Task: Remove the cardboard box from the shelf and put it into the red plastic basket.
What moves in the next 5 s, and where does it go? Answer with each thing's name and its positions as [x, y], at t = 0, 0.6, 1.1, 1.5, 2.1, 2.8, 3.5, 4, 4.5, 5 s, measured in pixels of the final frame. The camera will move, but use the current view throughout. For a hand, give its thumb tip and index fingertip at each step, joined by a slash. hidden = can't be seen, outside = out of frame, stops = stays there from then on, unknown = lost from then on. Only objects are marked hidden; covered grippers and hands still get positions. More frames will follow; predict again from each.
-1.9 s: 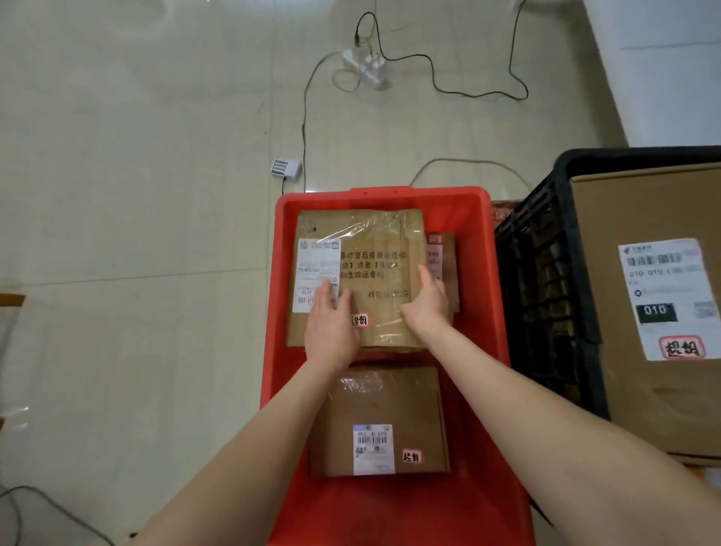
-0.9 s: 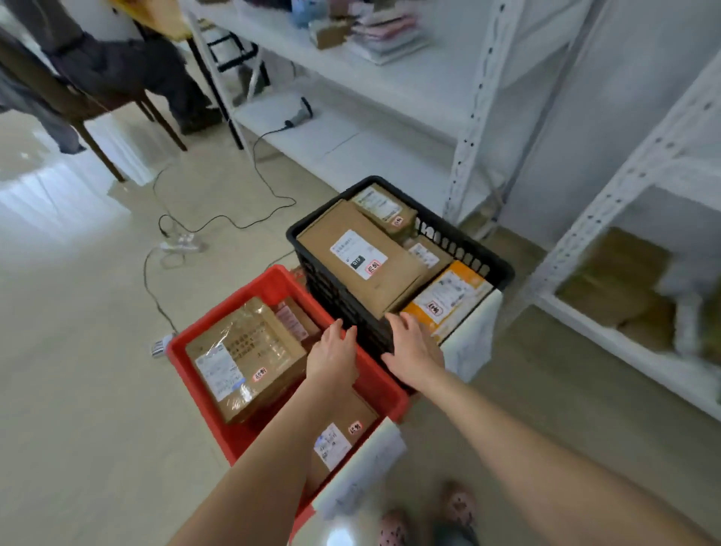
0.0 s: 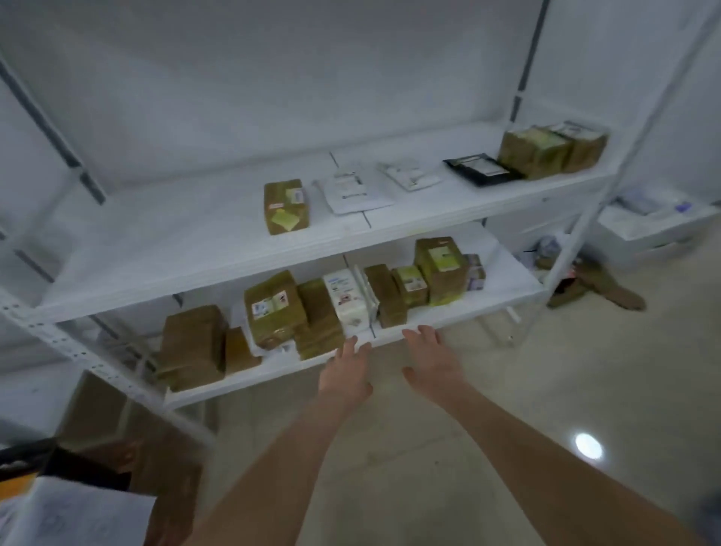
small box with blue handwriting: [473, 271] [473, 271] [473, 271] [473, 271] [491, 268] [500, 273] [510, 271] stops
cardboard box with long yellow label: [440, 268] [440, 268] [440, 268] [440, 268] [440, 268] [440, 268] [440, 268] [445, 269] [465, 278] [484, 292]
left hand: [363, 384]/[366, 341] [470, 293]/[476, 267] [496, 277]/[496, 261] [492, 274]/[489, 262] [492, 275]/[487, 267] [495, 285]/[497, 277] [501, 286]/[504, 276] [451, 267]/[436, 257] [467, 286]/[455, 279] [484, 300]/[471, 286]
right hand: [408, 364]/[405, 326] [506, 289]/[509, 266] [514, 280]/[513, 263] [500, 283]/[491, 263] [513, 286]/[504, 278] [505, 275]/[521, 272] [521, 268]/[519, 274] [471, 267]/[472, 261] [487, 280]/[489, 277] [507, 295]/[507, 290]

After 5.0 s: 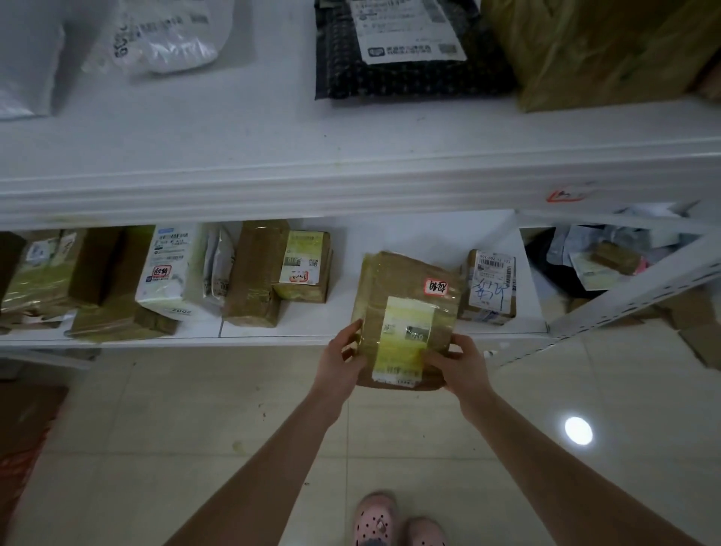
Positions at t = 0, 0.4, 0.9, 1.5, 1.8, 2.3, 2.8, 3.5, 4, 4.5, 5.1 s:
cardboard box with long yellow label: [406, 322] [393, 326] [366, 359] [279, 436] [142, 493] outside hidden hidden hidden hidden hidden
left hand: [363, 360]/[360, 321] [358, 355]/[350, 345] [334, 361]/[326, 349] [193, 398]/[126, 362] outside outside unknown
right hand: [424, 358]/[438, 341] [415, 353]/[428, 337] [432, 385]/[424, 344] [378, 443]/[355, 388] [303, 467]/[261, 401] [62, 435]/[127, 378] unknown

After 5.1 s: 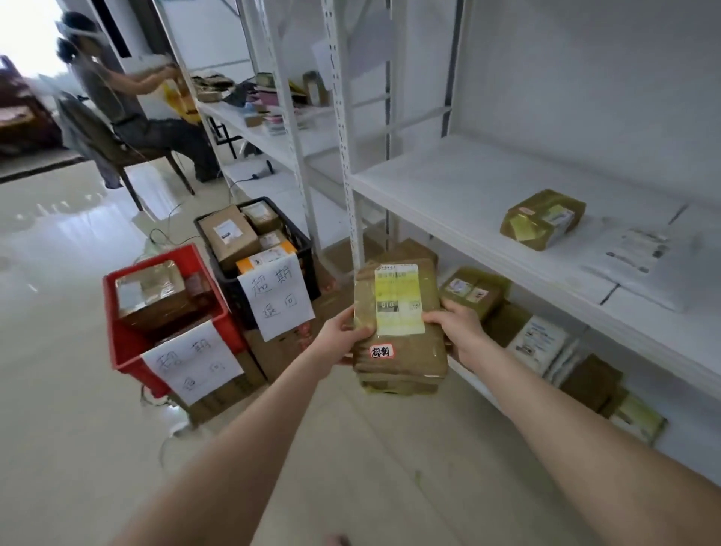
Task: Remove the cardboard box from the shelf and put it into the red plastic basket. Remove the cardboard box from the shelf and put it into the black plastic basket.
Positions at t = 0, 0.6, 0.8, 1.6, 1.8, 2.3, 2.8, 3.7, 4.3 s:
cardboard box with long yellow label: [398, 323] [222, 265] [192, 244] [156, 268] [160, 271] [177, 285] [179, 286] [165, 254] hidden
left hand: [377, 325]/[361, 304] [218, 283]/[215, 278] [186, 261]/[183, 266] [149, 282]/[152, 287] [155, 293]/[158, 295] [177, 314]/[180, 307] [175, 315]/[182, 309] [256, 238]/[264, 216] [410, 304]/[438, 278]
right hand: [420, 316]/[422, 296] [259, 275]/[262, 267] [223, 254]/[226, 246] [179, 274]/[193, 270] [184, 279]/[194, 273] [194, 309]/[195, 298] [193, 312]/[191, 302] [267, 241]/[275, 222] [434, 321]/[460, 293]

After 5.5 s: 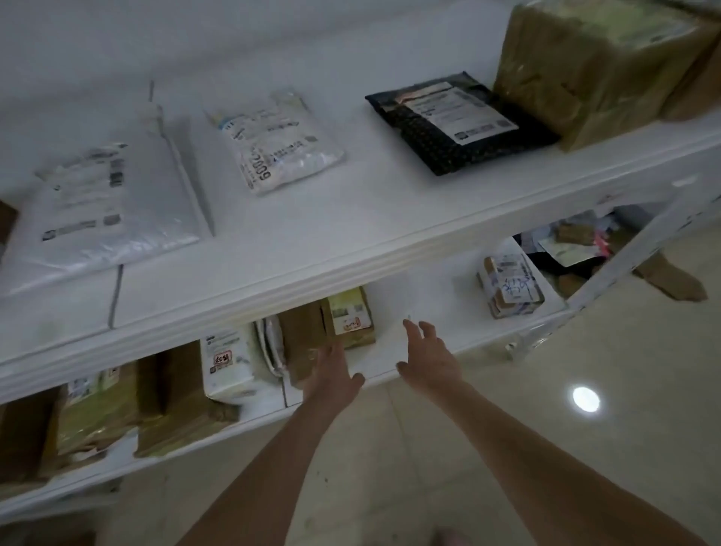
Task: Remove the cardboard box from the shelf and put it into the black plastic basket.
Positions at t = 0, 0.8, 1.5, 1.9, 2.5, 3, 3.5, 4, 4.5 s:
small yellow-taped box: [350, 315] [407, 299] stops
long narrow cardboard box: [305, 338] [305, 338] [307, 331] [353, 358] [357, 356] [324, 374] [317, 377] [270, 400] outside
left hand: [358, 373]/[340, 343] [399, 323]/[393, 300] [314, 383]/[305, 372] [343, 391]/[334, 390] [358, 400]/[338, 389] [329, 413]/[313, 392] [289, 421]/[259, 399] [233, 473]/[219, 448] outside
right hand: [400, 361]/[406, 317] [414, 321]/[419, 303] [315, 377]/[322, 354] [351, 382]/[369, 375] [353, 380]/[362, 364] [356, 389]/[350, 350] [328, 400]/[347, 384] [297, 404]/[329, 383] [170, 468]/[186, 450]

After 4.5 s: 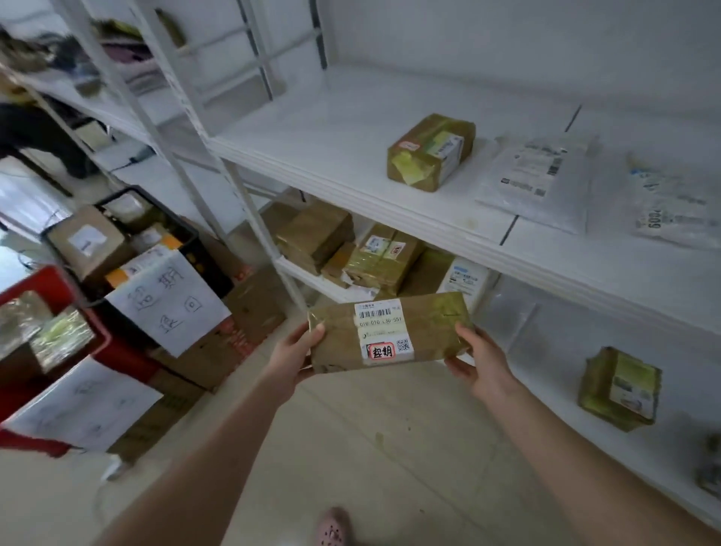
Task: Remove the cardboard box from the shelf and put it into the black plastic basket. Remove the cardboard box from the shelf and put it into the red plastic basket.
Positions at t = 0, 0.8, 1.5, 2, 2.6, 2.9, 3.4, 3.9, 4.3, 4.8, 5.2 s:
long narrow cardboard box: [389, 332] [109, 327] [66, 264] [124, 204] [142, 206] [132, 203] stops
left hand: [325, 328]/[319, 323] outside outside [67, 212]/[68, 211] [95, 215]/[101, 212] [99, 217]/[105, 210] [164, 222]/[173, 213] [274, 307]/[300, 287] [367, 356]/[395, 336] [473, 377]/[492, 357] [515, 399]/[520, 372]
right hand: [453, 324]/[455, 323] [132, 296]/[147, 296] [79, 236]/[97, 243] [106, 205]/[129, 215] [130, 205]/[152, 214] [126, 207]/[158, 211] [171, 220]/[200, 212] [297, 312]/[325, 300] [392, 366]/[436, 363] [511, 383]/[544, 379] [551, 397]/[579, 378]

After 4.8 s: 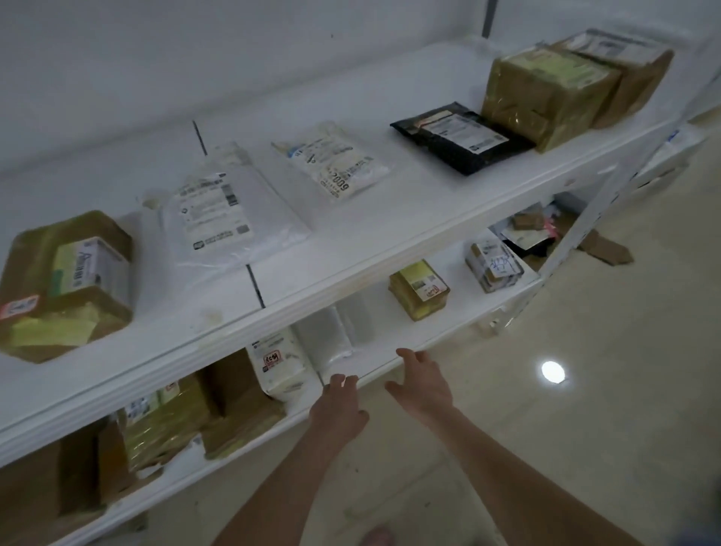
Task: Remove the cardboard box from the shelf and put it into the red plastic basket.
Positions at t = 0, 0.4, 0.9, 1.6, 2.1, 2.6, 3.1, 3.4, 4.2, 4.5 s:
small yellow-taped box: [419, 289] [419, 289] [426, 274] [432, 275] [432, 275] [432, 275] [432, 275] [432, 275] [432, 275] hidden
plastic mailer with yellow-bordered label: hidden hidden hidden [351, 312] [355, 329] stops
small white plastic mailer: [327, 335] [327, 335] [324, 316] [395, 292] [393, 306] stops
white foam box: [278, 362] [278, 362] [278, 362] [278, 362] [278, 362] [278, 362] [297, 346] [328, 384] [241, 463] outside
left hand: [363, 409]/[355, 373] [394, 372]/[376, 350] [358, 334]/[319, 323] [348, 330]/[356, 327] [372, 365]/[367, 341] [331, 356]/[315, 334] [304, 382]/[281, 383] [321, 409]/[317, 401] [254, 538]/[220, 518] outside
right hand: [388, 379]/[399, 347] [407, 343]/[404, 312] [422, 301]/[409, 284] [405, 313]/[403, 292] [399, 341]/[390, 322] [350, 360]/[347, 333] [318, 370]/[324, 354] [346, 399]/[352, 392] [287, 483]/[274, 444] outside

